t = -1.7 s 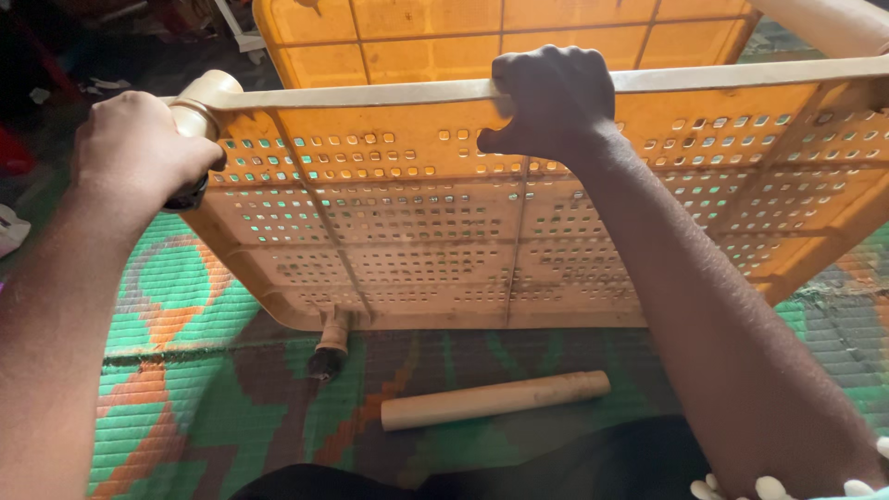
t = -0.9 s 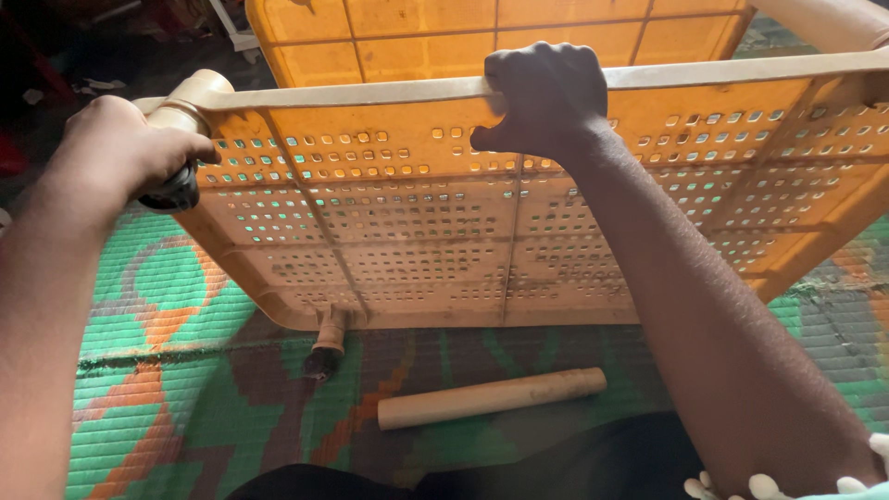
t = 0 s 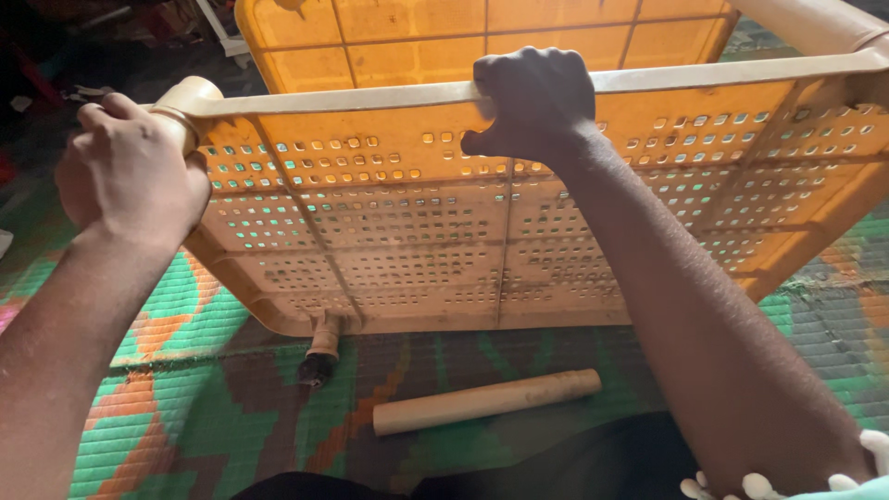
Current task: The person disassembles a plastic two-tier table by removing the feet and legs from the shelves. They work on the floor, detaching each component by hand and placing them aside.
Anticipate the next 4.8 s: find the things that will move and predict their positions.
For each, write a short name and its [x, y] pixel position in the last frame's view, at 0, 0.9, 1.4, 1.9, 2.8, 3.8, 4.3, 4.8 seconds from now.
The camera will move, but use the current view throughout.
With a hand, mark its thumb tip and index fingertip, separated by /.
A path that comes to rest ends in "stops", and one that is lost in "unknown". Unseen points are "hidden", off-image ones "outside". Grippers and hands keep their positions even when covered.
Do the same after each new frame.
left hand: [186, 166]/[107, 110] [172, 153]/[129, 120] [187, 176]/[107, 109] [196, 178]/[111, 113] [157, 156]/[115, 122] [194, 170]/[96, 129] [170, 173]/[95, 121] [161, 161]/[110, 122]

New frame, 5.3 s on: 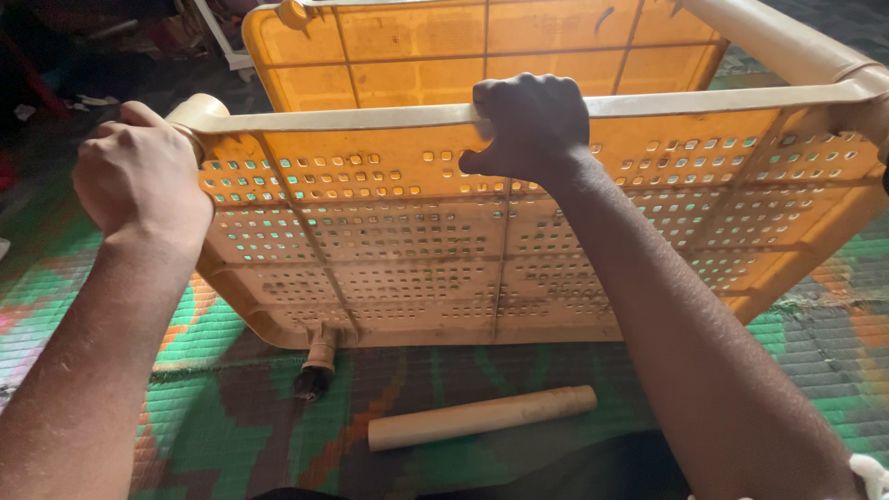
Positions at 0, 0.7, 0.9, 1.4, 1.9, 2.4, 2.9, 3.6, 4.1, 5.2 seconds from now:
beige foot with black caster wheel: [186, 144] [154, 183] [152, 183] [183, 140] [176, 156] [164, 220] [322, 271] [410, 293] [424, 319] [455, 349]
left hand: [183, 192]/[114, 129] [196, 179]/[156, 177] [198, 178]/[158, 173] [167, 189]/[108, 123] [190, 196]/[143, 175] [196, 198]/[215, 204] [310, 245]/[335, 233] [340, 289]/[403, 260] [369, 302]/[400, 270] [427, 344]/[442, 332]
right hand: [470, 160]/[495, 124] [470, 160]/[493, 122] [469, 160]/[495, 123] [471, 163]/[496, 126] [471, 163]/[493, 125] [470, 163]/[489, 120] [470, 163]/[492, 114] [490, 142]/[478, 99] [514, 237]/[465, 216] [473, 322]/[458, 324]

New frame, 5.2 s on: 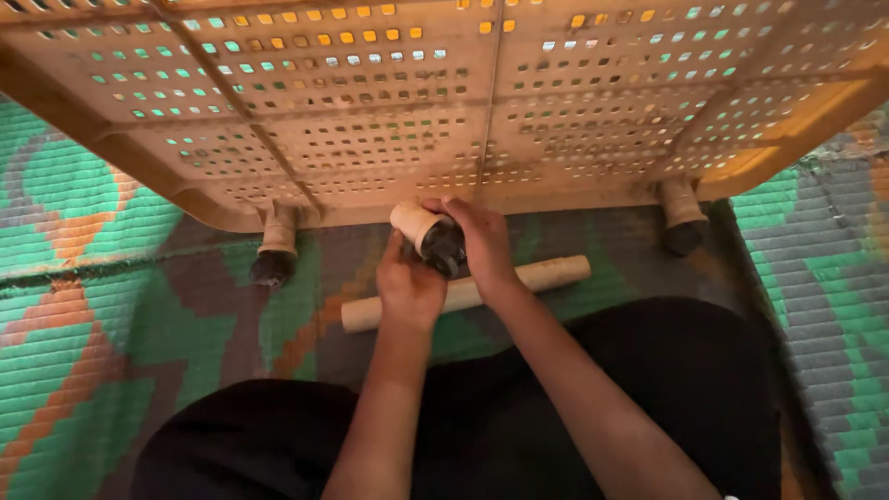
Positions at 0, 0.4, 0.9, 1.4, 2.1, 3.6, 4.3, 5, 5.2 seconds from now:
beige foot with black caster wheel: [429, 236] [431, 245] [439, 251] [429, 257] stops
beige foot with black caster wheel: [276, 253] [276, 253] [276, 253] [276, 253] [276, 253] hidden [288, 228] [280, 228] [279, 229]
left hand: [394, 231]/[413, 215] [389, 232]/[409, 224] [372, 242]/[406, 237] [333, 242]/[380, 215] [175, 155]/[277, 65] [274, 201]/[245, 199] [301, 252]/[267, 241] [307, 245]/[265, 237] [300, 246]/[265, 235]
right hand: [452, 201]/[432, 205] [438, 215]/[428, 221] [442, 220]/[434, 225] [468, 180]/[440, 180] [522, 14]/[419, 1] [235, 68]/outside [259, 83]/[210, 16] [269, 87]/[193, 15] [279, 86]/[193, 17]

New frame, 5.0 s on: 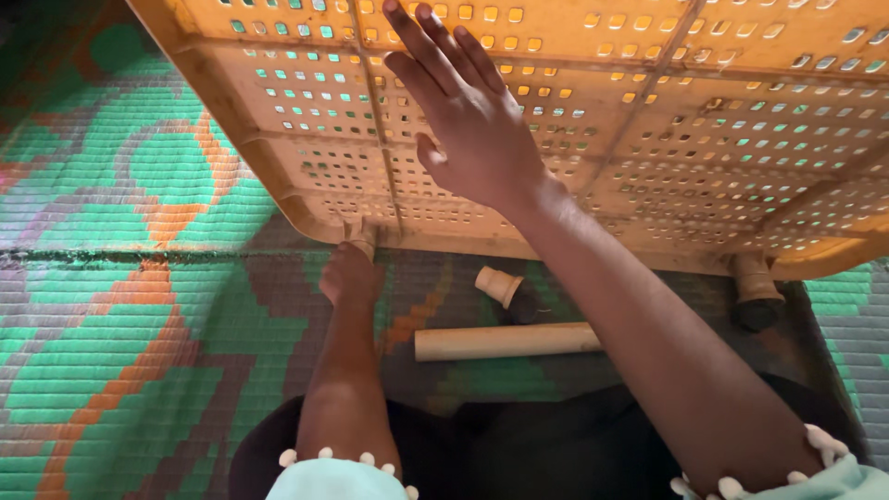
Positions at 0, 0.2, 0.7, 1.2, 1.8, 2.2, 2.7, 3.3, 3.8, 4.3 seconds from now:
beige foot with black caster wheel: [360, 249] [360, 249] [363, 247] [362, 247] [362, 242] [362, 234] [359, 267] [368, 266] [389, 256] [432, 249]
left hand: [383, 268]/[346, 255] [378, 268]/[347, 254] [381, 264]/[348, 252] [383, 266]/[354, 255] [375, 246]/[350, 251] [386, 252]/[354, 246] [374, 260]/[361, 260] [382, 255]/[380, 258] [368, 214]/[389, 221] [370, 226]/[414, 220]
right hand: [429, 126]/[395, 63] [438, 126]/[396, 64] [429, 72]/[408, 49] [430, 64]/[399, 48] [424, 47]/[399, 40] [427, 17]/[403, 9] [432, 20]/[405, 10] [422, 51]/[395, 50] [425, 56]/[396, 54] [470, 138]/[452, 73]

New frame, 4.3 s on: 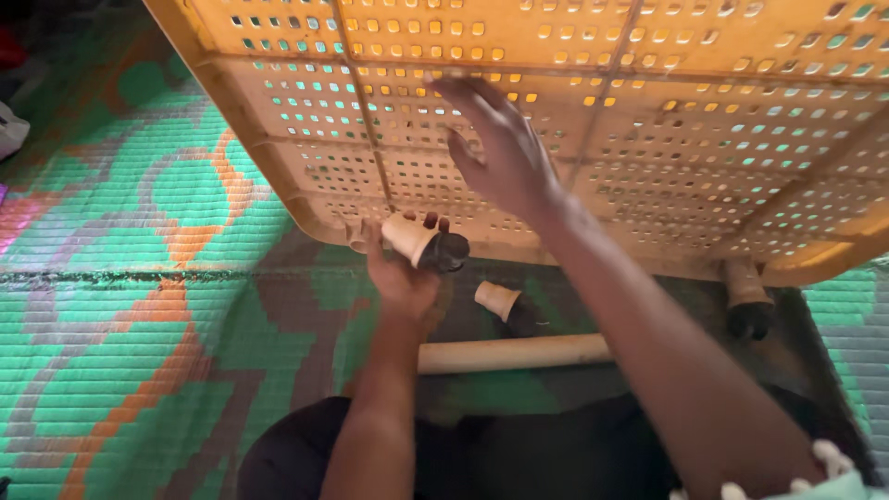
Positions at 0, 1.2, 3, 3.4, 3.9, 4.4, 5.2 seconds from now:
beige foot with black caster wheel: [425, 243] [544, 285] [603, 321] stops
left hand: [368, 224]/[409, 218] [510, 280]/[519, 279] unknown
right hand: [450, 135]/[430, 78] [572, 246]/[559, 257] outside outside outside outside outside

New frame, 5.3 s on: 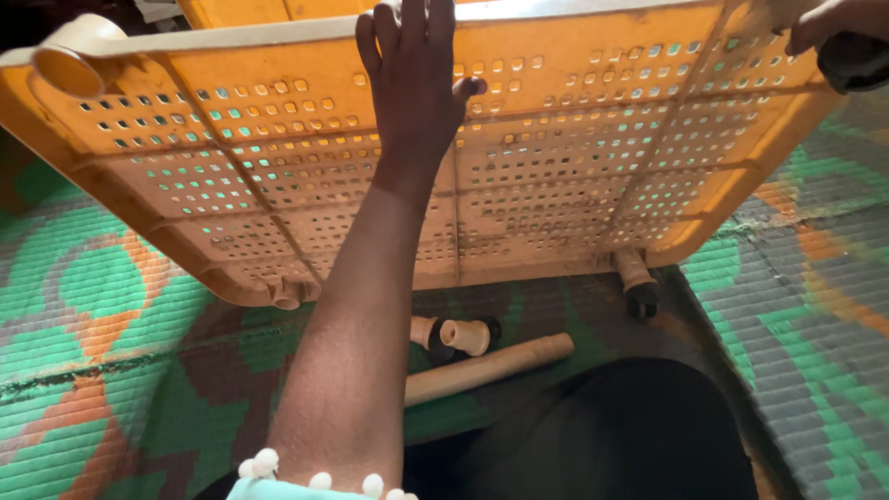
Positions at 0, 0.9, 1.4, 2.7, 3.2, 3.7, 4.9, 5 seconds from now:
beige foot with black caster wheel: [847, 49] [844, 52] [839, 50] [844, 54] [829, 64] hidden [829, 50] [836, 57]
right hand: [773, 60]/[766, 52] [765, 53]/[762, 50] [754, 27]/[754, 44] [770, 47]/[772, 56] [777, 45]/[775, 58] [740, 63]/[736, 76] [785, 60]/[780, 65] [792, 57]/[787, 60]

